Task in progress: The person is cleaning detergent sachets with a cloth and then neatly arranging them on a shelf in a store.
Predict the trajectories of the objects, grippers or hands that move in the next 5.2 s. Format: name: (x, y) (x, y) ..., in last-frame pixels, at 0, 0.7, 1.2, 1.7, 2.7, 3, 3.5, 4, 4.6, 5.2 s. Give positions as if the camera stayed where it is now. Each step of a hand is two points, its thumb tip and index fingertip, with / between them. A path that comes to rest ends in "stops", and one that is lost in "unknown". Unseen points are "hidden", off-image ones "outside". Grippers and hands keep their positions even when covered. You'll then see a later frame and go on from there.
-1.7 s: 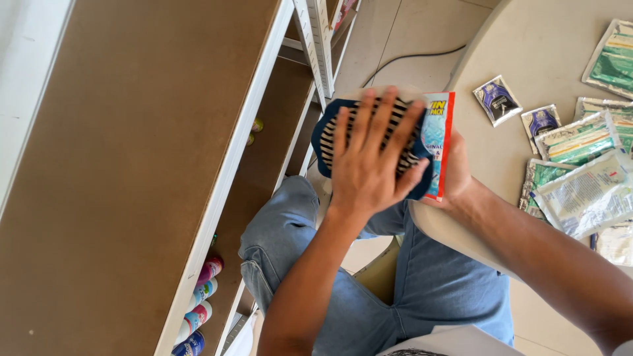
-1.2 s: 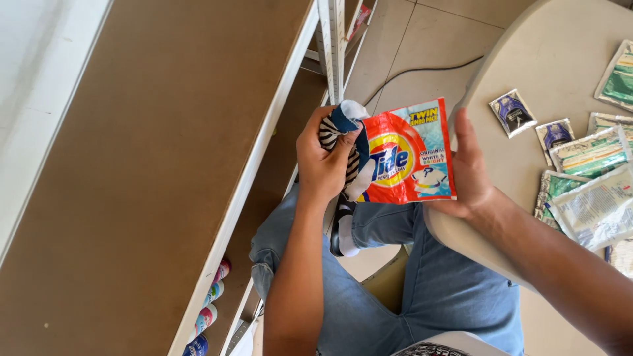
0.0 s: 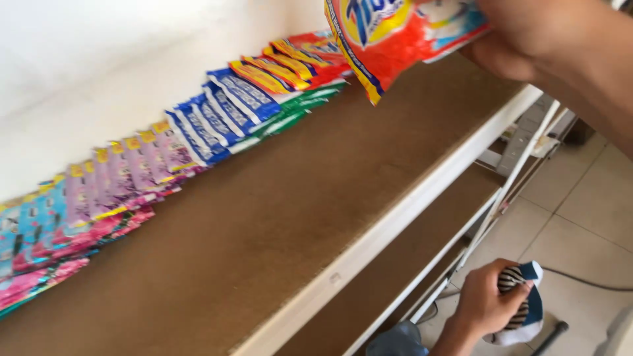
striped blue and white cloth: (519, 302) hidden hidden hidden (482, 331) (483, 331) (478, 331) (485, 337) (517, 339) (537, 338)
red Tide sachet: (401, 35) (336, 39) (309, 42) (340, 46) hidden hidden hidden hidden hidden hidden
right hand: (507, 15)/outside (356, 31)/outside (305, 43)/(292, 29) (344, 57)/(336, 12) outside outside outside outside outside outside

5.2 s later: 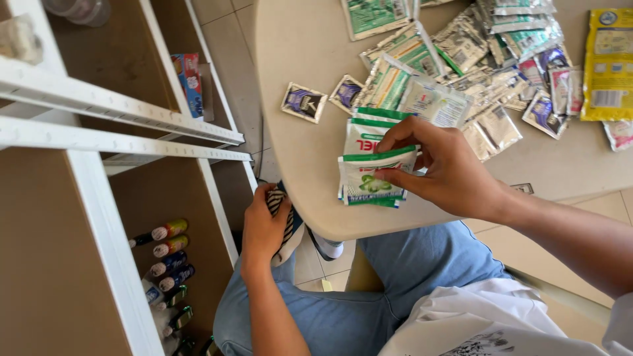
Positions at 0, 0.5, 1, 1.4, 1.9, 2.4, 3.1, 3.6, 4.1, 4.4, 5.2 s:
striped blue and white cloth: (285, 222) (245, 212) (230, 223) (239, 220) (236, 215) (212, 218) (235, 213) (232, 213) (235, 214) (235, 219) (246, 214)
small green and white Ariel sachet: (377, 176) (286, 193) (243, 193) (265, 181) (235, 173) (268, 185) (240, 181) (265, 177) (235, 179) (241, 179) (242, 176)
left hand: (285, 197)/(273, 188) (235, 199)/(238, 178) (207, 208)/(208, 193) (223, 207)/(222, 195) (273, 214)/(237, 182) (242, 216)/(199, 183) (267, 211)/(225, 175) (264, 214)/(224, 177) (267, 224)/(244, 177) (268, 231)/(255, 186) (278, 227)/(267, 188)
right hand: (381, 177)/(383, 151) (268, 193)/(258, 183) (258, 202)/(237, 175) (275, 172)/(254, 171) (269, 177)/(244, 179) (270, 184)/(242, 187) (259, 172)/(237, 175) (261, 163)/(241, 174) (258, 149)/(228, 174) (262, 139)/(226, 169) (269, 135)/(230, 177)

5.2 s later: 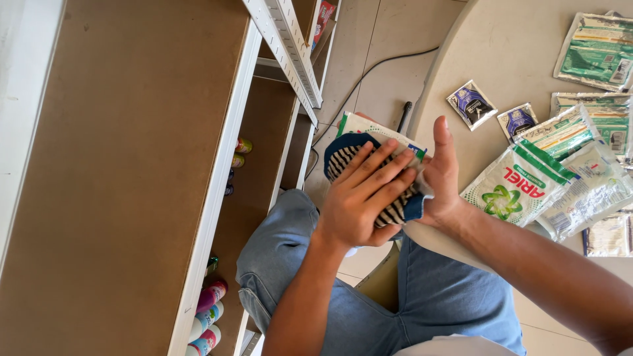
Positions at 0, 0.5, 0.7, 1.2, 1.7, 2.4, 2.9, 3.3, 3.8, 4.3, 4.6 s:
striped blue and white cloth: (376, 178) (377, 178) (361, 172) (360, 177) (381, 176) (371, 184) (391, 178) (354, 155) (352, 147) (371, 152) (351, 141)
small green and white Ariel sachet: (383, 141) (385, 141) (389, 144) (393, 146) (387, 137) (394, 143) (382, 132) (393, 170) (400, 179) (396, 179) (393, 178)
left hand: (405, 208)/(412, 167) (403, 209)/(413, 170) (393, 195)/(395, 155) (390, 206)/(394, 172) (411, 211)/(414, 160) (401, 226)/(403, 180) (425, 212)/(423, 151) (387, 167)/(360, 116) (400, 149)/(382, 105) (420, 160)/(404, 115) (383, 128)/(366, 94)
right hand: (447, 122)/(365, 135) (447, 118)/(365, 123) (445, 119)/(366, 121) (453, 117)/(373, 115) (447, 119)/(371, 121) (452, 115)/(376, 114) (442, 125)/(380, 132) (425, 136)/(362, 144) (431, 140)/(363, 146) (434, 135)/(380, 133) (408, 147)/(370, 146)

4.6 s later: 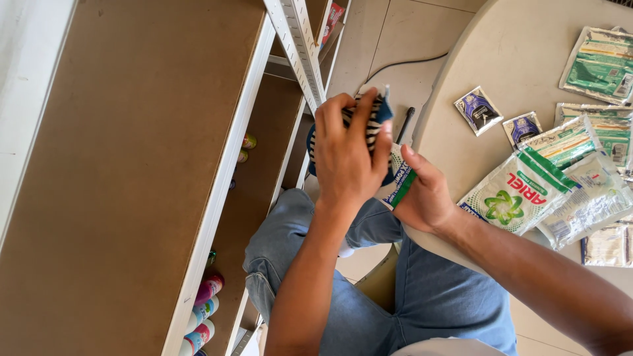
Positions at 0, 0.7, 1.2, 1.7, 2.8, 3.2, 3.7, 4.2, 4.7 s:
striped blue and white cloth: (354, 136) (352, 139) (328, 155) (364, 163) (377, 169) (371, 169) (371, 167) (373, 162) (379, 163)
small green and white Ariel sachet: (394, 176) (399, 186) (382, 165) (378, 126) (403, 146) (402, 149) (407, 165) (414, 177) (386, 123)
left hand: (387, 124)/(371, 91) (390, 127)/(371, 96) (342, 135)/(337, 143) (373, 168)/(361, 138) (412, 182)/(386, 129) (410, 184)/(384, 132) (411, 187)/(391, 133) (411, 185)/(397, 128) (407, 193)/(414, 143)
right hand: (409, 145)/(372, 144) (411, 152)/(369, 142) (395, 154)/(361, 128) (415, 124)/(376, 108) (445, 122)/(380, 96) (447, 123)/(379, 96) (435, 126)/(369, 107) (438, 126)/(368, 115) (452, 115)/(372, 103)

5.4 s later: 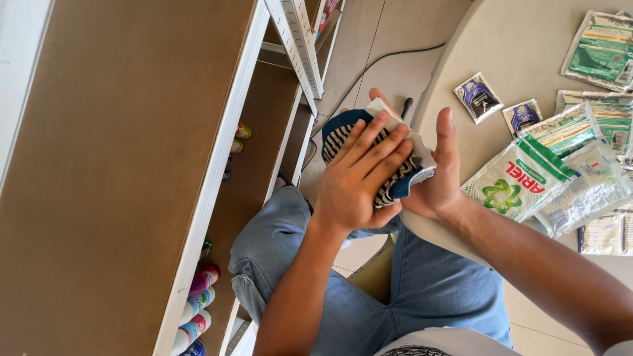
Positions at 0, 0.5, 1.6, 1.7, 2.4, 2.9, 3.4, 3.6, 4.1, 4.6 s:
striped blue and white cloth: (377, 156) (387, 164) (377, 162) (383, 168) (370, 169) (360, 166) (396, 169) (388, 160) (389, 164) (381, 167)
small green and white Ariel sachet: (396, 129) (389, 117) (392, 120) (392, 121) (408, 134) (408, 135) (390, 113) (385, 110) (390, 110) (390, 117)
left hand: (404, 189)/(407, 139) (412, 203)/(422, 153) (405, 207)/(417, 163) (408, 212)/(421, 172) (391, 219)/(399, 182) (386, 213)/(393, 175) (427, 207)/(430, 150) (421, 193)/(423, 131) (418, 186)/(412, 130) (417, 188)/(400, 134)
right hand: (454, 109)/(370, 96) (466, 103)/(375, 87) (460, 105)/(372, 98) (461, 102)/(373, 92) (478, 99)/(389, 84) (479, 98)/(389, 85) (468, 101)/(384, 87) (461, 105)/(375, 95) (462, 101)/(383, 83) (457, 96)/(380, 79)

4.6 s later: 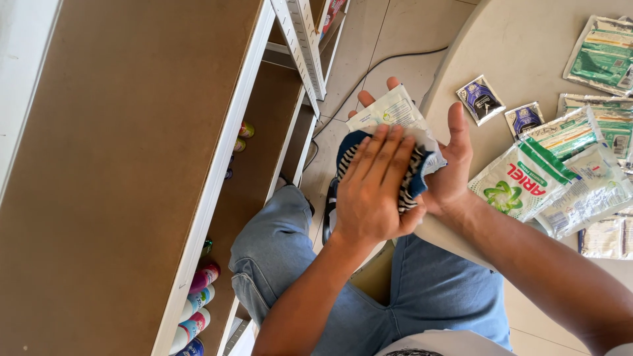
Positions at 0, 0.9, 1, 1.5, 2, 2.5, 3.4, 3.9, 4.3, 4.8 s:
striped blue and white cloth: (386, 168) (392, 172) (375, 169) (394, 167) (394, 169) (382, 172) (364, 145) (326, 127) (330, 156) (381, 177)
small green and white Ariel sachet: (396, 119) (392, 119) (401, 126) (391, 118) (391, 119) (405, 130) (407, 193) (378, 180) (380, 157) (395, 129)
left hand: (421, 189)/(404, 136) (423, 199)/(420, 148) (416, 191)/(409, 144) (415, 199)/(427, 155) (416, 211)/(431, 168) (405, 212)/(413, 168) (414, 135)/(389, 91) (327, 112)/(332, 126) (352, 140)/(342, 131) (402, 192)/(403, 155)
right hand: (463, 99)/(386, 81) (460, 102)/(381, 87) (467, 102)/(387, 83) (463, 104)/(382, 91) (462, 105)/(381, 92) (474, 102)/(390, 84) (430, 128)/(367, 130) (385, 169)/(347, 142) (403, 140)/(362, 116) (446, 109)/(383, 99)

